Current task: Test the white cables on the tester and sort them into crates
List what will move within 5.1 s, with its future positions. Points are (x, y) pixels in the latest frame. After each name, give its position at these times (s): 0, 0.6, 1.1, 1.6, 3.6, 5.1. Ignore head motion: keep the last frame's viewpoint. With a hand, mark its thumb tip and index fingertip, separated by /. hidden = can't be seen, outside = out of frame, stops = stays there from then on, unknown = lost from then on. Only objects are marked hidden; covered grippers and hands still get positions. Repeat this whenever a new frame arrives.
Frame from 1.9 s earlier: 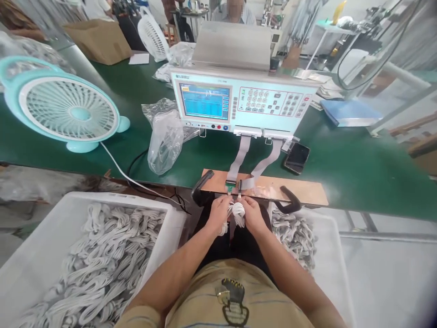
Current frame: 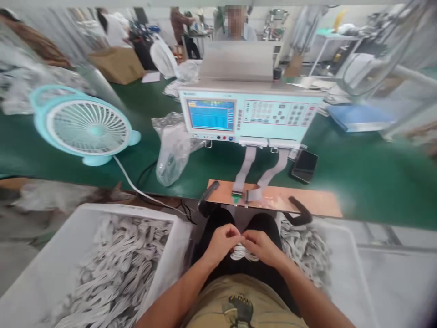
coiled white cable: (240, 251) (245, 229) (245, 226) (245, 224) (241, 225) hidden
coiled white cable: hidden hidden hidden hidden (112, 259) (237, 256)
left hand: (244, 237)/(239, 237) (238, 218)/(242, 223) (239, 220)/(240, 220) (235, 211)/(236, 221) (109, 237)/(114, 236) (238, 218)/(242, 226)
right hand: (242, 239)/(242, 246) (248, 213)/(245, 216) (247, 214)/(245, 216) (247, 211)/(245, 213) (243, 208)/(241, 209) (249, 273)/(242, 264)

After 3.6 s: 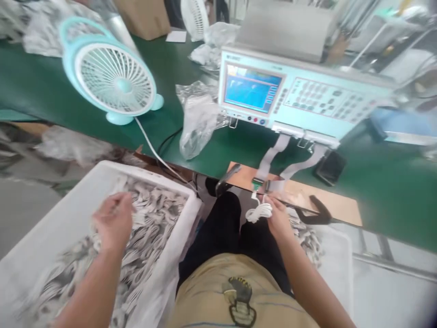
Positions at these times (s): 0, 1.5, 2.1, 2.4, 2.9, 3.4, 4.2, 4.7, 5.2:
coiled white cable: (135, 217) (255, 240) (265, 224) (263, 217) (265, 212) (265, 212) (261, 212) (259, 211) (263, 212)
left hand: (134, 196)/(138, 196) (258, 205)/(261, 213) (256, 218)/(268, 218) (257, 209)/(257, 210) (259, 198)/(258, 208) (258, 195)/(259, 205) (127, 229)/(128, 221) unknown
right hand: (265, 196)/(261, 197) (269, 258)/(261, 248) (267, 207)/(264, 213) (267, 202)/(264, 205) (269, 199)/(265, 202) (269, 199)/(264, 201) (264, 200)/(264, 199) (264, 199)/(262, 199) (269, 199)/(264, 200)

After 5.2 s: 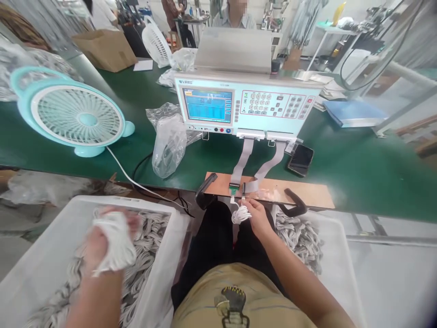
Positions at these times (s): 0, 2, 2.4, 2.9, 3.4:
coiled white cable: (115, 242) (231, 248) (237, 221) (241, 216) (241, 216)
left hand: (140, 207)/(147, 206) (245, 217)/(242, 225) (239, 212)/(237, 215) (237, 208)/(237, 212) (235, 208)/(234, 218)
right hand: (243, 201)/(241, 202) (236, 236)/(236, 240) (243, 209)/(239, 213) (244, 203)/(239, 205) (243, 202)/(239, 205)

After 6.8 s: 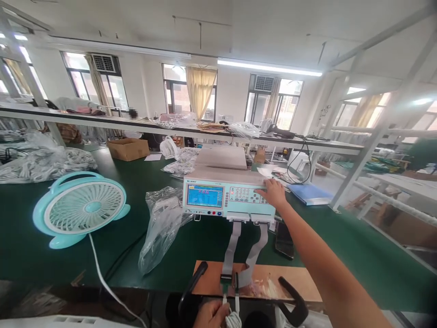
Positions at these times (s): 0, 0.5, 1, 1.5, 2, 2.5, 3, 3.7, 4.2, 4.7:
coiled white cable: (236, 320) (235, 321) (234, 325) (235, 327) outside outside outside stops
coiled white cable: (229, 323) (228, 325) outside outside outside outside outside outside outside outside
left hand: (229, 302)/(226, 320) (229, 303)/(227, 321) (231, 298)/(227, 317) (230, 296)/(230, 316) (231, 297)/(230, 318) (230, 296)/(230, 318) (231, 296)/(230, 318) (230, 297)/(229, 318) (228, 293)/(231, 318) (229, 289)/(233, 313)
right hand: (258, 189)/(264, 181) (256, 190)/(261, 181) (240, 300)/(242, 320) (236, 300)/(234, 313) (238, 307)/(237, 325) (243, 315)/(237, 320) (235, 305)/(238, 315) (236, 299)/(237, 310) (236, 296)/(232, 306) (236, 297)/(232, 305)

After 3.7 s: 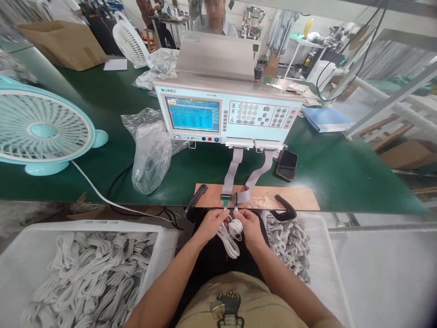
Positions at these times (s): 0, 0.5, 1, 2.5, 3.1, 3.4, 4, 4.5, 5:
coiled white cable: (236, 228) (233, 228) (235, 228) (238, 231) (234, 229) (235, 228) (234, 234) (235, 231) (231, 243)
coiled white cable: (229, 243) (226, 246) (230, 244) (225, 242) (228, 245) (228, 247) (229, 248) (224, 236) (222, 247)
left hand: (229, 210)/(229, 221) (228, 208)/(230, 222) (229, 205)/(232, 218) (230, 209)/(230, 222) (230, 209)/(231, 222) (229, 208)/(231, 221) (229, 209)/(231, 224) (229, 206)/(230, 220) (226, 223)/(225, 236)
right hand: (235, 212)/(236, 217) (235, 210)/(231, 216) (236, 211)/(232, 214) (270, 103)/(287, 93) (240, 220)/(242, 229) (236, 212)/(235, 220) (239, 219)/(239, 229) (235, 220)/(235, 226) (234, 233)/(234, 239)

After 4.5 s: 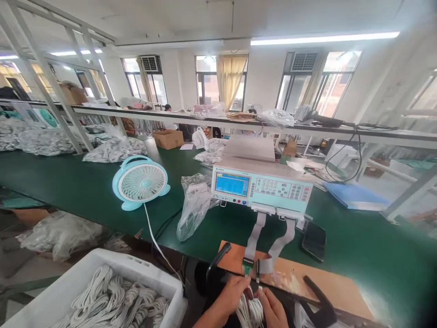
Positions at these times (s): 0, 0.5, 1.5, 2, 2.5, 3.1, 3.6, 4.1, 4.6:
coiled white cable: (256, 310) (250, 327) (255, 306) (254, 304) (256, 302) (255, 306) (257, 303) stops
coiled white cable: (244, 314) outside outside outside outside outside outside stops
left hand: (251, 272)/(250, 295) (247, 293)/(244, 316) (248, 286)/(248, 299) (249, 283)/(248, 298) (248, 282)/(249, 296) (249, 283)/(249, 297) (247, 280)/(248, 297) stops
right hand: (257, 291)/(256, 303) (255, 309)/(254, 322) (257, 281)/(255, 290) stops

